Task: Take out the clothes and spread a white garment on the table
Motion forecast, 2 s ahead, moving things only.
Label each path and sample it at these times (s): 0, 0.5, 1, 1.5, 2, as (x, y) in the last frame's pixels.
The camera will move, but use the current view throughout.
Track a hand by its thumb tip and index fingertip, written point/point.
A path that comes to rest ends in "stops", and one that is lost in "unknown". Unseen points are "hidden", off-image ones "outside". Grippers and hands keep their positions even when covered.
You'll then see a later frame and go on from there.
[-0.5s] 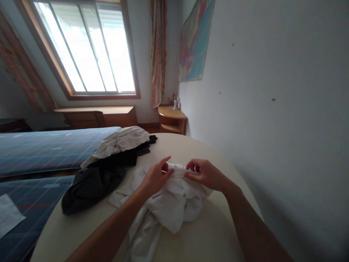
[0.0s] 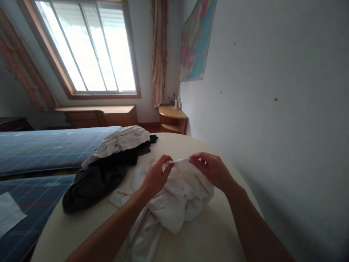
left hand: (172, 163)/(172, 162) (170, 164)/(173, 163) (170, 167)/(171, 160) (153, 157)/(153, 159) (143, 172)/(142, 170)
right hand: (191, 160)/(190, 161) (195, 164)/(194, 161) (190, 159)/(190, 160) (205, 150)/(204, 152) (204, 158)/(204, 162)

